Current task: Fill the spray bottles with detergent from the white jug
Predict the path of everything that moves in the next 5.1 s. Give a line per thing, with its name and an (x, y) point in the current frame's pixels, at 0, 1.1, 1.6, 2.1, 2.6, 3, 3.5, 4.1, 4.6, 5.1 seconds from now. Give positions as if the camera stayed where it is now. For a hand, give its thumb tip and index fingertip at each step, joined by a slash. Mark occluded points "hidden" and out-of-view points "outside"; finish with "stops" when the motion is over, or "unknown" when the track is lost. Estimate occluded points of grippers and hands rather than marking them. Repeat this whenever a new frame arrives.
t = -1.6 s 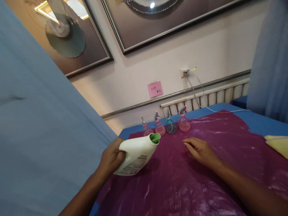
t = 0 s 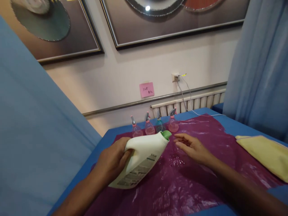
white detergent jug: (140, 160) (141, 153) (139, 157) (126, 154) (139, 146) stops
clear pink spray bottle body: (173, 126) (173, 126) (173, 126) (173, 126) (174, 125) (175, 124) (179, 169) (186, 164) (188, 163) (187, 162)
grey and pink spray head with tube: (173, 112) (173, 112) (173, 112) (173, 112) (174, 112) (176, 110) (174, 144) (178, 144) (177, 142) (177, 139)
left hand: (131, 149)/(133, 145) (130, 151)/(128, 151) (130, 160)/(130, 155) (115, 155)/(115, 153) (128, 148)/(128, 146) (119, 160)/(114, 151) (176, 155)/(170, 138) (181, 153)/(168, 136) (184, 149)/(166, 133) (184, 145)/(172, 133)
right hand: (176, 144)/(173, 137) (177, 151)/(176, 151) (173, 163)/(171, 160) (179, 139)/(181, 132) (170, 128)/(177, 117) (171, 126)/(177, 117) (173, 175)/(174, 149) (180, 170)/(184, 149) (180, 169)/(183, 148) (181, 169)/(185, 147)

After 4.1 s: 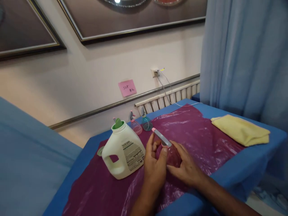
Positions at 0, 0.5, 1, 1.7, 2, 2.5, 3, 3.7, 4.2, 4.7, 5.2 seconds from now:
white detergent jug: (124, 151) (124, 151) (124, 151) (124, 151) (124, 151) (124, 151) (124, 151) (124, 151) (124, 156) (126, 158) (127, 160)
clear pink spray bottle body: (172, 156) (174, 154) (173, 154) (172, 154) (173, 154) (173, 161) (174, 164) (174, 163) (171, 162) (186, 138) (179, 123)
grey and pink spray head with tube: (162, 138) (161, 137) (161, 134) (143, 116) (139, 121) (18, 191) (100, 184) (101, 189) stops
left hand: (166, 147)/(153, 133) (168, 142)/(151, 130) (168, 138)/(156, 129) (151, 123)/(143, 117) (147, 130)/(140, 126) (62, 185)/(37, 185) (98, 192)/(105, 180) (95, 194)/(102, 181) (116, 155)/(118, 152) (123, 150)/(124, 144) (126, 148)/(128, 143)
right hand: (169, 163)/(170, 142) (168, 162)/(169, 141) (169, 161)/(171, 140) (169, 163)/(171, 141) (169, 163)/(172, 141) (171, 168)/(175, 146) (171, 168)/(176, 147) (172, 169)/(178, 146) (171, 170)/(175, 147) (186, 147)/(184, 125) (182, 132)/(175, 112)

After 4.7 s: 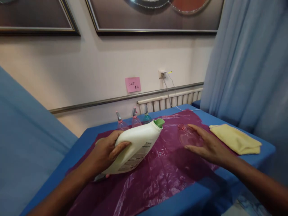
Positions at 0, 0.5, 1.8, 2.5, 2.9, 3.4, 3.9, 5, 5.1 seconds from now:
clear pink spray bottle body: (189, 137) (184, 123) (177, 119) (176, 118) stops
left hand: (129, 141)/(127, 137) (132, 140)/(131, 136) (133, 138)/(132, 135) stops
right hand: (187, 146)/(187, 126) (185, 132)/(180, 113) (180, 125)/(171, 110) (179, 124)/(171, 110) (180, 123)/(170, 109) (181, 122)/(171, 110) stops

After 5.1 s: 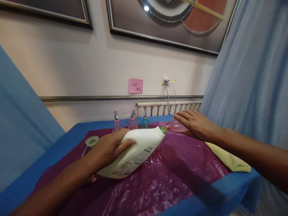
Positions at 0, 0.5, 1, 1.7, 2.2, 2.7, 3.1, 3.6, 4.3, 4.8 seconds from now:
right hand: (183, 130)/(172, 117) (183, 129)/(172, 117) (183, 129)/(172, 118) (183, 130)/(173, 118) (182, 129)/(173, 118) (182, 129)/(173, 118) (182, 129)/(173, 118) (182, 128)/(173, 118) (182, 125)/(172, 118) (182, 123)/(171, 118)

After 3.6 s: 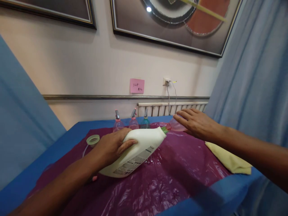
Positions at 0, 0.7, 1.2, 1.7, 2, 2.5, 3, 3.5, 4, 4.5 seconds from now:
white detergent jug: (136, 152) (136, 152) (136, 152) (136, 152) (136, 153) (136, 153) (136, 153) (134, 152) (129, 142) (141, 146)
clear pink spray bottle body: (177, 124) (177, 123) (177, 122) (176, 121) (174, 120) (167, 120) (166, 120) (177, 125) (176, 141) (179, 144)
left hand: (135, 140)/(132, 138) (136, 140)/(133, 138) (135, 140)/(133, 138) (135, 140)/(131, 139) (135, 141)/(131, 140) (134, 142)/(131, 140) (134, 142)/(130, 141) (131, 143)/(130, 139) (119, 137)/(114, 135) (130, 150)/(127, 148)
right hand: (183, 128)/(174, 119) (183, 126)/(174, 119) (183, 124)/(172, 119) (181, 121)/(170, 119) (177, 120)/(164, 119) (169, 121)/(161, 124) (168, 123)/(160, 125) (179, 131)/(172, 120) (171, 143)/(176, 132) (175, 147)/(180, 135)

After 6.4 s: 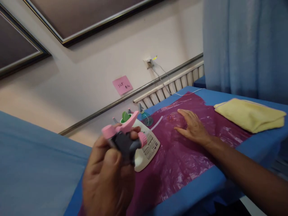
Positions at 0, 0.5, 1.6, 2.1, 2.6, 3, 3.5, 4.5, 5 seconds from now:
grey and pink spray head with tube: (124, 138) (146, 125) (160, 111) (159, 110) (159, 110) (159, 111) (160, 110) (165, 108) (164, 109)
left hand: (112, 156)/(110, 140) (141, 127)/(140, 120) (165, 114)/(165, 115) stops
right hand: (176, 127)/(177, 111) (177, 125)/(176, 111) (175, 128)/(174, 114) (175, 127)/(174, 113) (175, 128)/(174, 113) (175, 128)/(173, 115) (175, 128)/(173, 115) (174, 129)/(172, 117) (175, 129)/(172, 118)

